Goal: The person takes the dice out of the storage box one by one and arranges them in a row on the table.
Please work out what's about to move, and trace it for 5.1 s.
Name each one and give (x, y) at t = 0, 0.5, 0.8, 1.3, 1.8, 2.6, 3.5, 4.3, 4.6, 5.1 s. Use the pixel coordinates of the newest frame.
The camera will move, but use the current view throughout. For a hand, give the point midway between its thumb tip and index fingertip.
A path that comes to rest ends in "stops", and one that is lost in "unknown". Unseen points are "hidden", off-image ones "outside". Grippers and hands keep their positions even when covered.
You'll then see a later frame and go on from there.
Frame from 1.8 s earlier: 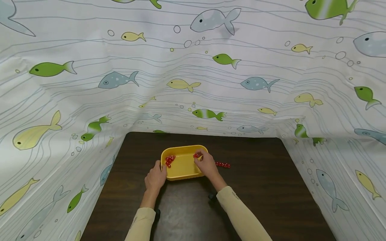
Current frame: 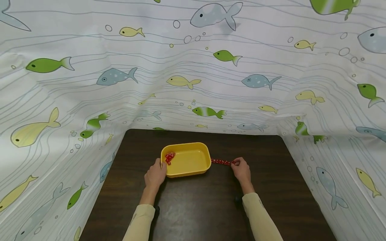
right hand: (231, 164) (230, 165) (231, 165) (231, 165) (231, 160) (195, 150) (171, 159) (165, 166) stops

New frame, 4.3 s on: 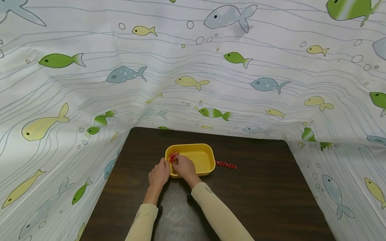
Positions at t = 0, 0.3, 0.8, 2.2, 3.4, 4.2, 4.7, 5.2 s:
small red die with white dots: hidden hidden hidden (180, 156) (205, 153) (222, 153) (234, 156) (241, 161)
right hand: (169, 165) (169, 166) (168, 168) (174, 159) (200, 153) (219, 154) (232, 158) (239, 162)

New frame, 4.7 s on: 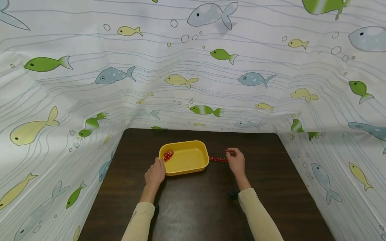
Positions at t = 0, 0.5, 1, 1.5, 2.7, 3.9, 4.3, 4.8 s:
small red die with white dots: (227, 151) (234, 155) (234, 160) (232, 161) hidden (233, 163) stops
right hand: (225, 153) (232, 156) (232, 161) (231, 162) (218, 151) (166, 160) (161, 163) (161, 164)

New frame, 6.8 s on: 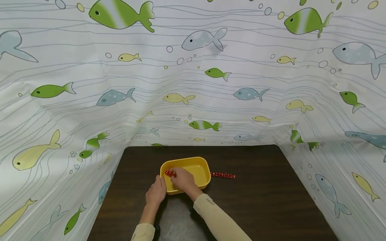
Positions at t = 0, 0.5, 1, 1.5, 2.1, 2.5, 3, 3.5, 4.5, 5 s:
small red die with white dots: (173, 173) (176, 170) (182, 168) (190, 166) (200, 165) (208, 164) (219, 166) (232, 169) (238, 175) (237, 175)
right hand: (167, 178) (170, 174) (177, 170) (186, 169) (197, 167) (205, 166) (215, 167) (230, 169) (236, 176) (234, 176)

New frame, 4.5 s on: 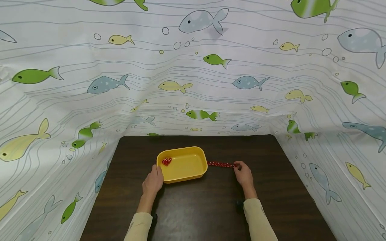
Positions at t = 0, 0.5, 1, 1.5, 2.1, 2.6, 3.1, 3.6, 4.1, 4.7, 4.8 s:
right hand: (233, 167) (231, 166) (231, 165) (226, 157) (189, 154) (174, 160) (167, 163) (166, 166) (167, 166) (168, 171) (168, 170)

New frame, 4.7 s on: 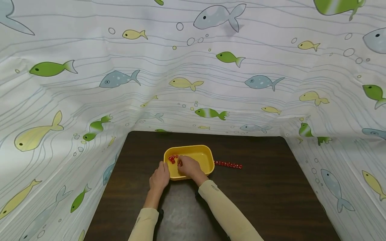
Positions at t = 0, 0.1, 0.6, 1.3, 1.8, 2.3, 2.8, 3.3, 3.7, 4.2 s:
small red die with white dots: (180, 163) (180, 163) (184, 159) (188, 157) (195, 152) (205, 150) (215, 151) (228, 152) (239, 157) (244, 163)
right hand: (175, 168) (175, 167) (178, 164) (182, 159) (190, 153) (201, 151) (212, 151) (225, 153) (237, 157) (243, 163)

